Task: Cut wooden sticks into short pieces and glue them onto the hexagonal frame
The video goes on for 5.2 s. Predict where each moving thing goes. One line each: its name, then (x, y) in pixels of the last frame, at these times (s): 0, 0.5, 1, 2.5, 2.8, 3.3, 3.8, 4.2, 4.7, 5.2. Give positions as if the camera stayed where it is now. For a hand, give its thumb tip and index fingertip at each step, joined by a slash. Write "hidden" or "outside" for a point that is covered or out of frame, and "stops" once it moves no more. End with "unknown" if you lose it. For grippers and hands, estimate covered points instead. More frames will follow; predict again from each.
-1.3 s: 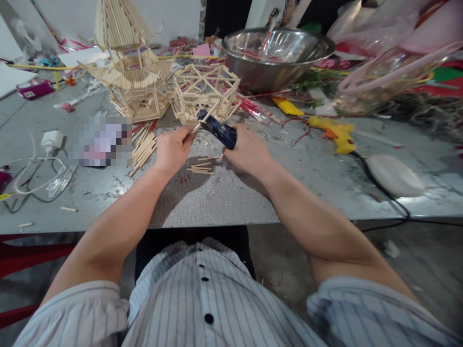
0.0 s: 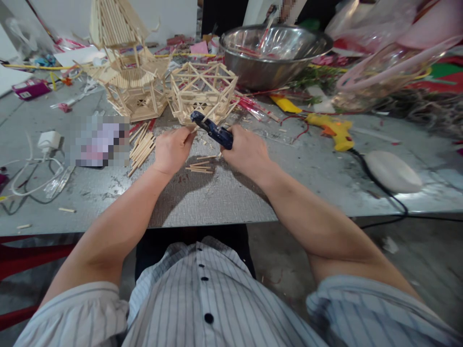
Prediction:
dark blue cutting pliers: (215, 132) (215, 132) (215, 133) (215, 138) (213, 139) (217, 145) (217, 147) (218, 147) (222, 146) (222, 125)
thin wooden stick: (202, 122) (201, 123) (201, 124) (201, 130) (199, 132) (198, 134) (198, 134) (198, 134) (198, 130) (194, 123)
left hand: (193, 133)/(192, 136) (191, 135)/(191, 140) (192, 135)/(191, 143) (192, 142)/(190, 151) (191, 145)/(191, 152) (189, 146)/(190, 149) (189, 145)/(190, 148) (189, 145)/(191, 151) (190, 143)/(190, 149) (187, 134)/(189, 141)
right hand: (226, 148)/(224, 137) (224, 148)/(224, 137) (225, 149)/(224, 141) (222, 150)/(224, 146) (217, 151)/(223, 149) (204, 125)/(224, 157) (205, 127)/(219, 156) (204, 126)/(221, 157) (206, 133)/(222, 154) (227, 142)/(222, 140)

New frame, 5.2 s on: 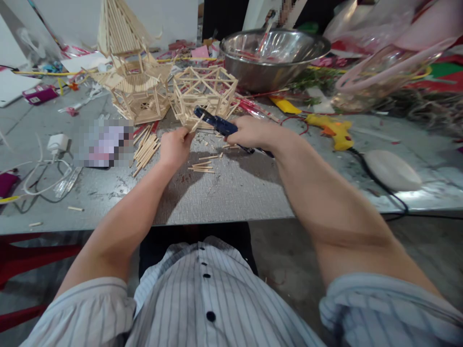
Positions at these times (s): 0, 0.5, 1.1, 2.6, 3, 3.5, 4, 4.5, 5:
dark blue cutting pliers: (223, 126) (230, 137) (239, 132) stops
thin wooden stick: (196, 124) (203, 134) (209, 144) (214, 150) (224, 131) (243, 123) (207, 154) (206, 155) (205, 148)
left hand: (189, 135)/(191, 142) (196, 144)/(199, 148) (204, 154)/(201, 159) (211, 157)/(206, 161) (202, 147)/(201, 152) (197, 152)/(199, 154) (199, 157)/(199, 163) (200, 160)/(200, 164) (201, 156)/(195, 164)
right hand: (228, 143)/(224, 140) (222, 148)/(235, 133) (210, 139)/(209, 136) (203, 160)/(213, 155) (218, 129)/(223, 137) (225, 132)/(223, 131) (209, 162)/(207, 164) (211, 158)/(207, 159) (208, 156)/(204, 152)

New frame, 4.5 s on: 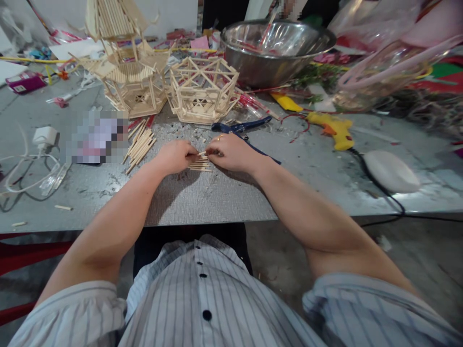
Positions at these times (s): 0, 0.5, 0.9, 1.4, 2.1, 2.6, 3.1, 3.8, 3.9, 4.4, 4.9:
thin wooden stick: (203, 152) (202, 145) (204, 144) (203, 142) (203, 146) stops
left hand: (197, 157)/(196, 161) (198, 154)/(191, 162) (202, 152)/(200, 158) (192, 138)/(188, 150) (199, 152)/(197, 158) stops
right hand: (209, 156)/(204, 157) (205, 153)/(201, 149) (205, 145)/(206, 147) (209, 139)/(213, 139) (205, 145)/(207, 146) (204, 144)/(206, 148) (203, 147)/(205, 150) (203, 147)/(204, 150) stops

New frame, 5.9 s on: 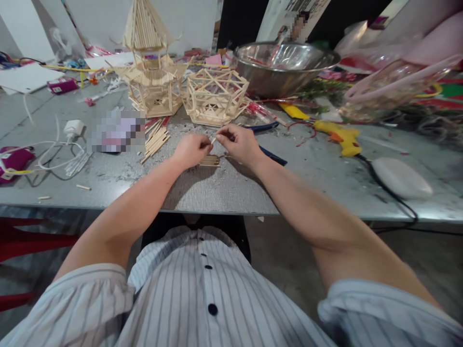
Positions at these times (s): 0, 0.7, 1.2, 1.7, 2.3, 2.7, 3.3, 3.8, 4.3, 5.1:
thin wooden stick: (213, 141) (176, 104) (177, 91) hidden hidden hidden hidden hidden hidden hidden
wooden stick pagoda model: (152, 66) (151, 67) (145, 58) (148, 46) (147, 49) (147, 47) (149, 43) (149, 48) stops
left hand: (209, 148)/(209, 153) (175, 109)/(177, 114) (176, 96)/(178, 98) (183, 101)/(184, 104) (180, 101)/(182, 104) (179, 98)/(179, 102) (173, 94)/(169, 97) (169, 92)/(167, 90) (166, 69)/(164, 70) (177, 82)/(171, 83)
right hand: (215, 137)/(214, 138) (180, 85)/(174, 72) (163, 62)/(161, 61) (168, 32)/(164, 24) (173, 41)/(166, 28) (198, 61)/(198, 62) (215, 112)/(214, 101) stops

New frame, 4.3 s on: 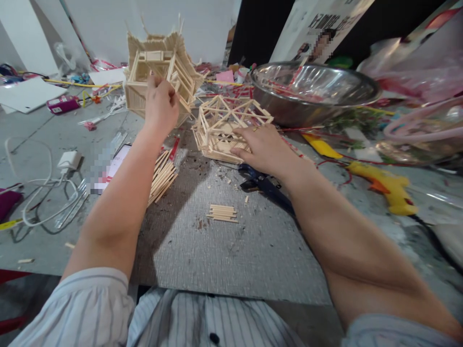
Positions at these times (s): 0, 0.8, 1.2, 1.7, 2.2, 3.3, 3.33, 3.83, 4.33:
wooden stick pagoda model: (161, 77) (157, 80) (156, 81) (160, 85) (151, 82) stops
left hand: (177, 98)/(174, 100) (190, 116)/(182, 117) (188, 119)/(182, 118) (174, 103)/(169, 104) (184, 119)/(176, 120) (172, 129)/(177, 125) (172, 129)/(177, 125) (173, 127)/(178, 124) (172, 124)/(174, 122)
right hand: (232, 148)/(232, 133) (232, 149)/(229, 133) (232, 151)/(231, 134) (231, 148)/(225, 138) stops

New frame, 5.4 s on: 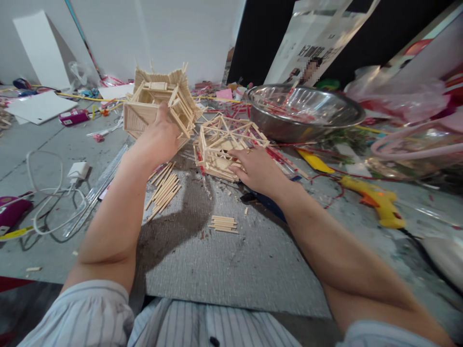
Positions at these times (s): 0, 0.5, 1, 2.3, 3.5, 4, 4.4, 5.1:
wooden stick pagoda model: (161, 104) (161, 104) (160, 103) (159, 106) (157, 107) (158, 107) (158, 104) (168, 92)
left hand: (176, 139)/(176, 141) (174, 137)/(179, 138) (175, 136)/(179, 139) (171, 139)/(172, 140) (180, 148)/(183, 142) (176, 142)/(178, 142) (172, 140)/(177, 138) (173, 149)/(174, 148)
right hand: (232, 166)/(226, 156) (232, 166)/(225, 156) (231, 167)/(225, 155) (231, 166)/(226, 155) (211, 151)/(206, 141) (189, 136)/(185, 131) (183, 129)/(179, 126) (188, 145)/(184, 137)

